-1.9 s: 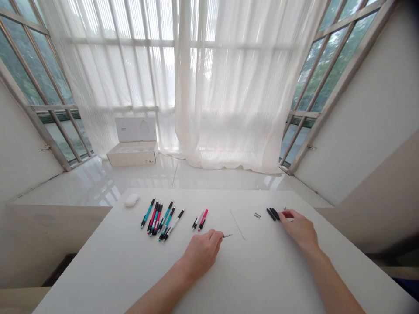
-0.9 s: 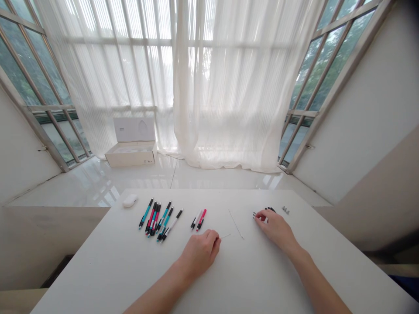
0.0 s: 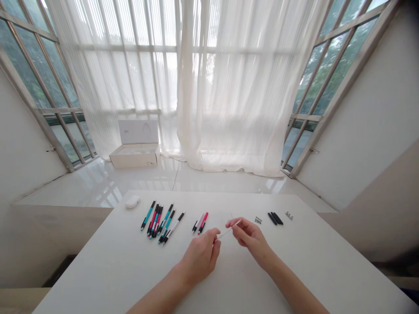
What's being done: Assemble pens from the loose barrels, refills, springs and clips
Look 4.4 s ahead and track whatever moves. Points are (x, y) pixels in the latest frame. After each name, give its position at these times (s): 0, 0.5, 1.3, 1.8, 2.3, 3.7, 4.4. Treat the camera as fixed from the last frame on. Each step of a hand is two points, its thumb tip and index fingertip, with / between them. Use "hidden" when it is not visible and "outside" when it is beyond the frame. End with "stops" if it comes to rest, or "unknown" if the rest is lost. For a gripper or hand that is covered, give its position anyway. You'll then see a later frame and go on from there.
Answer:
pink pen barrel: (215, 238) (191, 214) (195, 218) stops
white pen barrel: (173, 230) hidden hidden hidden (210, 239) hidden hidden
thin pen refill: (228, 229) (245, 229) (244, 226) (239, 221) stops
black pen grip: (181, 216) hidden hidden (185, 212) (221, 241) stops
silver pen tip: (184, 212) hidden hidden (189, 208) (228, 242) (227, 234) (293, 219)
left hand: (216, 243)/(220, 237) (194, 215)/(196, 211) (192, 215)/(198, 207) (181, 217)/(179, 220) (217, 244)/(219, 242) (218, 244)/(222, 239) (219, 247)/(225, 240)
right hand: (234, 226)/(231, 229) (242, 221)/(243, 222) (240, 223)/(238, 226) (240, 221)/(239, 225) (225, 235)/(233, 250) (232, 235)/(228, 235) (296, 225)/(296, 223)

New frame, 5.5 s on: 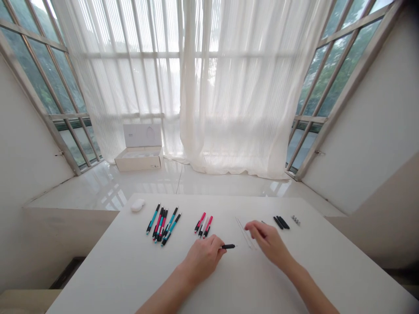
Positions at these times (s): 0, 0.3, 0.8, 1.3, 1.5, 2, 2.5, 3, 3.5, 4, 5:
small metal spring: hidden hidden hidden hidden hidden (230, 238) (229, 244) (228, 245) (228, 246) (260, 227) (264, 228)
black pen grip: (228, 247) (225, 246) (225, 244) (226, 244) (229, 239) (240, 232) (274, 220) (276, 220) stops
left hand: (223, 250)/(222, 249) (223, 252)/(223, 248) (222, 249)/(223, 247) (221, 249)/(222, 245) (221, 246)/(222, 245) (218, 246)/(227, 240) (220, 247)/(225, 247) (221, 249)/(225, 249) (222, 248)/(223, 250) (221, 247)/(222, 252) (222, 249)/(226, 247)
right hand: (251, 227)/(249, 235) (229, 245)/(231, 251) (231, 244)/(230, 249) (231, 241)/(230, 246) (237, 238)/(235, 241) (246, 230)/(244, 230) (277, 224)/(278, 227) (278, 223)/(284, 229) (242, 236)/(241, 238) (263, 230)/(261, 232) (230, 239)/(228, 241)

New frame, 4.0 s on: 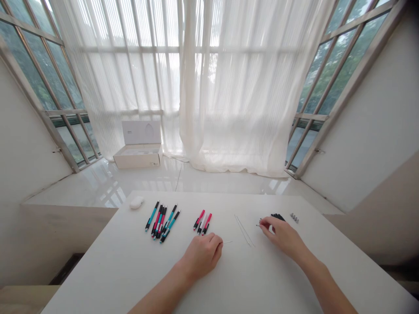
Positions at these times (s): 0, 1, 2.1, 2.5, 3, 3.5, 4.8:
teal pen: (170, 227) (170, 227) (170, 227) (173, 223) (176, 218) (211, 242) (219, 245)
thin pen refill: (227, 242) (227, 239) (246, 230) (246, 231) (245, 229) hidden hidden
silver pen tip: hidden hidden hidden hidden (182, 212) (232, 241) (228, 245)
left hand: (220, 244)/(221, 250) (221, 246)/(225, 244) (193, 215)/(198, 209) (178, 215)/(178, 214) (177, 216)/(176, 217) (218, 241)/(223, 240) (222, 246)/(221, 251)
right hand: (261, 227)/(260, 230) (229, 237)/(227, 238) (247, 225)/(242, 226) (248, 225)/(243, 225) (245, 227)/(240, 226) (233, 237)/(233, 246) (229, 246)/(229, 253)

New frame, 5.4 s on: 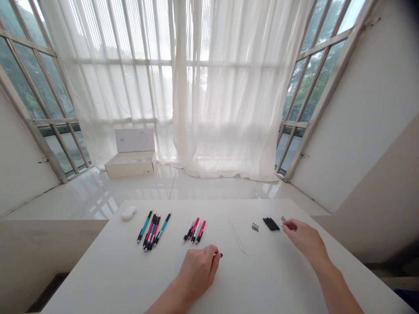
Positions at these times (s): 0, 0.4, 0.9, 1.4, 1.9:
left hand: (216, 255)/(217, 258) (217, 256)/(218, 259) (219, 259)/(226, 251) (218, 256)/(218, 259) (216, 254)/(219, 255)
right hand: (282, 227)/(281, 227) (289, 228)/(291, 229) (268, 215)/(269, 225) (223, 250)/(233, 266) (223, 252)/(225, 258)

